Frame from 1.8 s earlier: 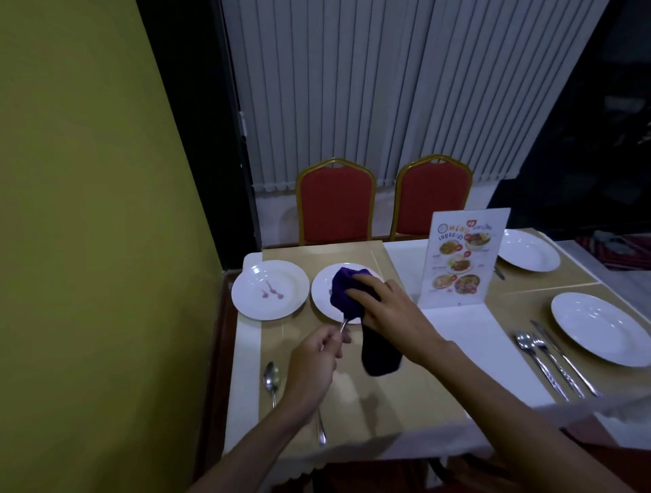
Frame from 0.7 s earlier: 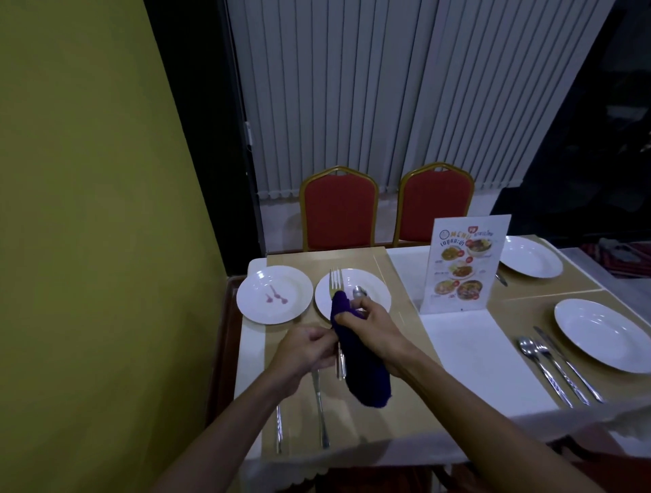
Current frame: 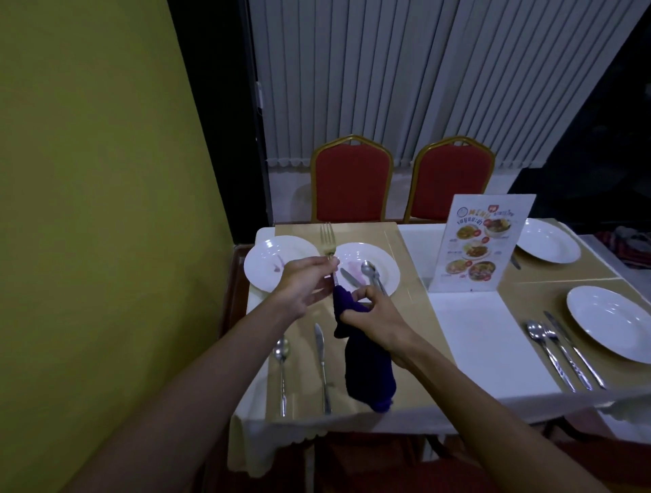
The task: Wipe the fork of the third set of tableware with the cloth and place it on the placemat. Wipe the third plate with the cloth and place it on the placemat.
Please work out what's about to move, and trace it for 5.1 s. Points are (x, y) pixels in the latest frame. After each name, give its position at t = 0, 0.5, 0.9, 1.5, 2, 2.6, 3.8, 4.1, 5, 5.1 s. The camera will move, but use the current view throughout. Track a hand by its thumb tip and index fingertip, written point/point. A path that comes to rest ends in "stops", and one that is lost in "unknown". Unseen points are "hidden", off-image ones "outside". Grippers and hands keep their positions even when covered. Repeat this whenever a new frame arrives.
purple cloth: (364, 354) (373, 347) (369, 356) (362, 355) (367, 359) (364, 337) (322, 258) (332, 288) (367, 293) (342, 324)
silver fork: (332, 269) (310, 360) (301, 375) (301, 375) (304, 380) stops
white plate: (280, 262) (280, 262) (280, 262) (280, 262) (280, 262) (283, 261) (312, 290) (341, 293) (311, 286) (308, 283)
left hand: (339, 258)/(339, 264) (308, 359)/(307, 351) (307, 378)/(299, 364) (305, 384)/(301, 354) (338, 399)/(328, 359) (288, 291)/(283, 302) (285, 331)/(291, 304) (308, 342)/(316, 320) (283, 327)/(294, 296) (287, 318)/(296, 295)
right hand: (339, 320)/(347, 304) (353, 321)/(362, 306) (351, 327)/(359, 317) (343, 328)/(351, 318) (349, 331)/(355, 320) (349, 317)/(357, 306) (326, 278)/(325, 265) (305, 288)/(296, 254) (352, 293)/(348, 274) (333, 324)/(325, 312)

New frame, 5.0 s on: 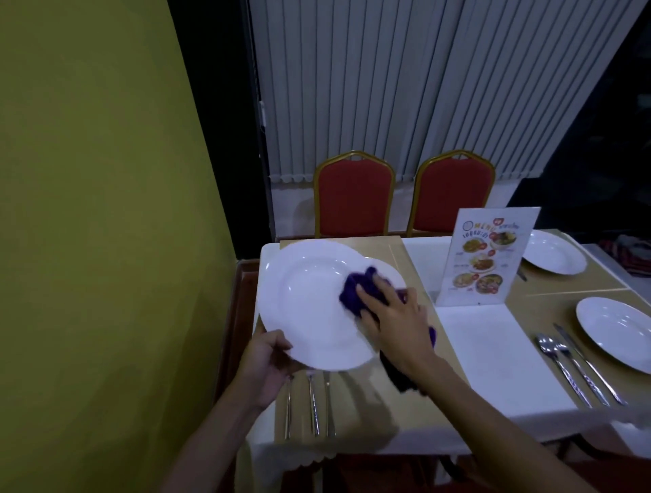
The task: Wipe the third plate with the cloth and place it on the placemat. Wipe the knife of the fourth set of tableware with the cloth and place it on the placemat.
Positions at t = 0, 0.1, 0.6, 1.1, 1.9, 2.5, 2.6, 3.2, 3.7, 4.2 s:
purple cloth: (378, 310) (355, 342) (333, 345) (400, 340) (438, 348) (406, 329) (405, 327) (402, 312) (434, 323) (396, 324)
white plate: (323, 304) (320, 301) (366, 326) (369, 359) (383, 376) stops
silver table knife: (367, 298) (367, 298) (367, 298) (367, 298) (367, 298) (370, 295) (369, 294) (378, 293) (390, 310) (388, 304)
left hand: (296, 346)/(306, 314) (299, 337)/(308, 313) (282, 313)/(311, 313) (304, 341)/(331, 343) (340, 368)/(338, 383) (373, 298)/(377, 303) (375, 300)/(379, 302) (375, 308)/(379, 317) (376, 332)/(383, 343) (381, 329)/(381, 329)
right hand: (363, 310)/(358, 290) (346, 343)/(337, 330) (306, 314)/(292, 292) (392, 324)/(379, 292) (429, 326)/(427, 304) (405, 313)/(408, 294) (404, 312)/(409, 293) (400, 299)/(400, 285) (431, 292)/(427, 278) (394, 329)/(385, 309)

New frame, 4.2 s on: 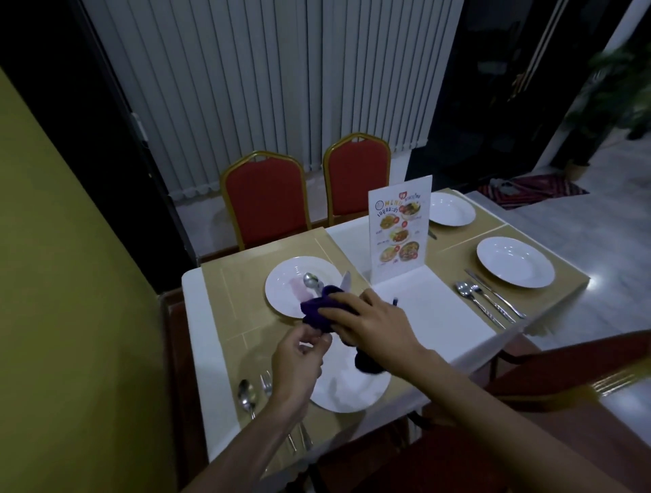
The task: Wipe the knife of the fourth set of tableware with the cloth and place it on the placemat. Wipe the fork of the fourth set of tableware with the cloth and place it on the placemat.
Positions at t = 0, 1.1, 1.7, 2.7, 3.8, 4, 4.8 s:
purple cloth: (341, 320) (318, 335) (289, 280) (298, 266) (324, 265) (326, 264) (380, 268)
silver table knife: (328, 310) (287, 273) (235, 274) (248, 281) stops
silver spoon: (316, 286) (316, 286) hidden hidden (314, 276) (315, 276) (336, 287)
left hand: (327, 331)/(327, 331) (277, 249)/(280, 251) (238, 290)/(251, 282) (256, 283)/(246, 262) (319, 286)/(327, 288) (318, 285)/(328, 288) (331, 296)/(344, 303)
right hand: (340, 326)/(326, 310) (296, 314)/(304, 301) (274, 267)/(281, 254) (292, 253)/(295, 243) (320, 268)/(320, 259) (319, 262)/(314, 253) (368, 251)/(368, 237)

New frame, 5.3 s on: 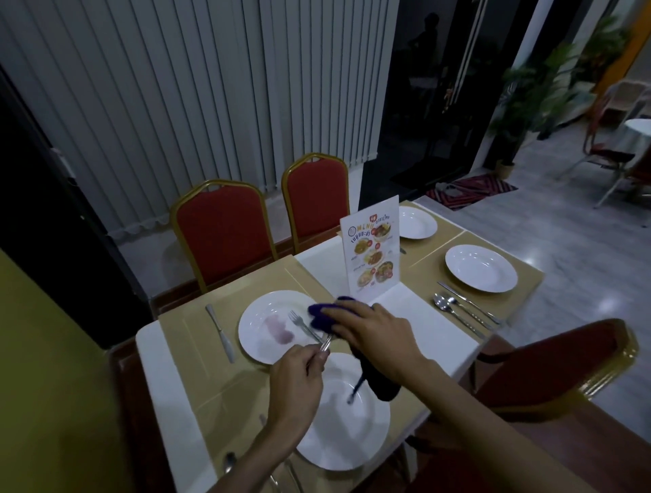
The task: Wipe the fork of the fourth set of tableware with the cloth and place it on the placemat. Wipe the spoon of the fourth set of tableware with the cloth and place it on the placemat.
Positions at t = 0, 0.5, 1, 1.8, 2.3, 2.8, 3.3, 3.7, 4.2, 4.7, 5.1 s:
purple cloth: (356, 341) (360, 339) (339, 352) (314, 376) (287, 349) (267, 332) (265, 332) (299, 320) (353, 335) (337, 330) (396, 339)
silver spoon: (325, 344) (311, 324) (315, 343) (281, 332) (197, 313) (196, 354) (188, 346) stops
silver fork: (308, 329) (308, 329) (308, 329) (308, 329) (308, 329) (308, 329) (308, 329) (308, 329) (307, 335) (316, 347) (338, 352)
left hand: (321, 345)/(327, 353) (310, 328)/(330, 336) (312, 333)/(320, 343) (277, 312)/(277, 316) (208, 307)/(218, 307) (205, 361)/(210, 356) (192, 340)/(184, 324) (270, 323)/(270, 327) (308, 336)/(307, 341) (313, 345)/(327, 343) (333, 363)/(346, 374)
right hand: (335, 331)/(324, 309) (357, 283)/(346, 282) (310, 318)/(315, 310) (280, 346)/(286, 342) (257, 340)/(267, 329) (245, 326)/(252, 317) (244, 322)/(252, 314) (289, 294)/(303, 289) (348, 302)/(351, 295) (349, 351)/(325, 313) (396, 327)/(384, 306)

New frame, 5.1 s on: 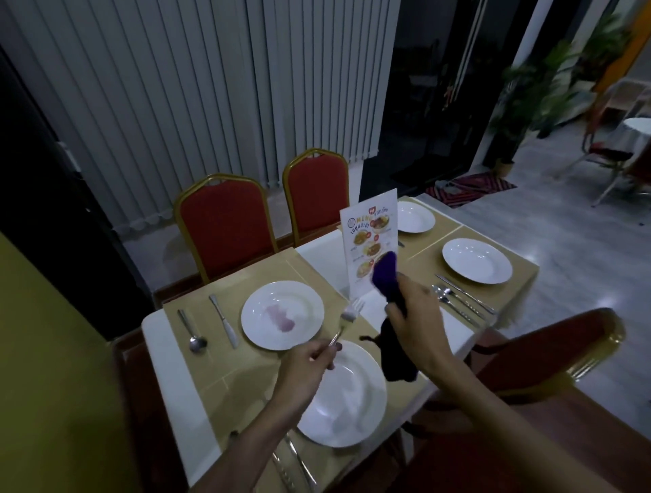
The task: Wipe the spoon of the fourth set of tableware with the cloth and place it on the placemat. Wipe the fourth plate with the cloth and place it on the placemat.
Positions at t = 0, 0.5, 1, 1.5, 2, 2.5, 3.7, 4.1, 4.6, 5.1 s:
purple cloth: (393, 320) (382, 316) (385, 349) (361, 360) (304, 360) (268, 311) (273, 311) (293, 308) (284, 291) (324, 284)
silver fork: (338, 333) (353, 348) (359, 330) (336, 338) (239, 282) (206, 320) stops
white plate: (283, 315) (283, 315) (283, 315) (283, 315) (283, 315) (283, 315) (283, 315) (288, 312) (287, 293) (335, 300)
left hand: (333, 342)/(345, 352) (345, 349)/(359, 355) (361, 330)/(373, 349) (317, 297)/(317, 298) (235, 272)/(243, 274) (210, 317)/(214, 314) (202, 320)/(195, 305) (251, 303)/(251, 310) (253, 321)/(266, 299) (293, 337)/(303, 298)
right hand: (392, 309)/(382, 290) (389, 334)/(371, 291) (381, 289)/(367, 293) (322, 324)/(330, 320) (270, 344)/(276, 334) (248, 299)/(255, 295) (253, 297)/(263, 290) (279, 286)/(294, 281) (258, 309)/(251, 301) (317, 296)/(304, 274)

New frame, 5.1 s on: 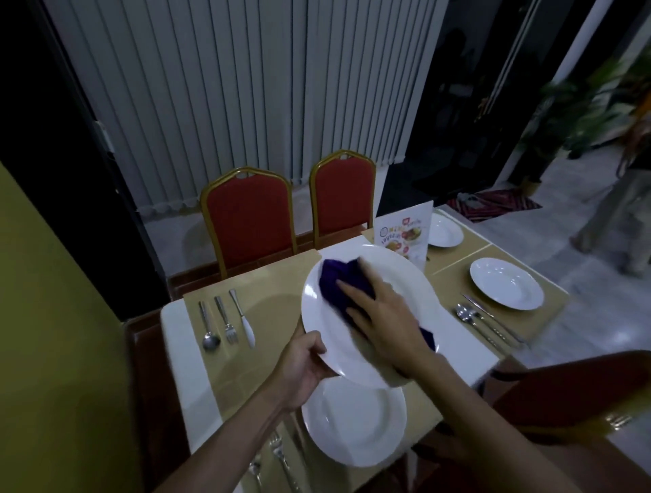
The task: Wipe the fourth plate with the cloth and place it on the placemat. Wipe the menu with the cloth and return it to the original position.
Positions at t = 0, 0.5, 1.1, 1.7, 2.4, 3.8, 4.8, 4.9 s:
purple cloth: (361, 297) (401, 297) (416, 317) (389, 436) (335, 382) (364, 312) (471, 274) (469, 272)
white plate: (371, 315) (408, 353) (417, 401) (422, 385) (357, 371) (286, 288) (314, 283) (314, 283)
left hand: (326, 350)/(338, 309) (359, 401)/(371, 353) (360, 439)/(376, 413) (322, 378)/(383, 387) (290, 357)/(311, 354) (295, 299)/(275, 284) (391, 269)/(369, 262) (384, 265)/(371, 258)
right hand: (353, 309)/(341, 283) (384, 298)/(379, 268) (405, 323)/(398, 292) (384, 450)/(361, 425) (326, 378)/(315, 348) (362, 302)/(358, 289) (469, 267)/(462, 254) (468, 264)/(460, 251)

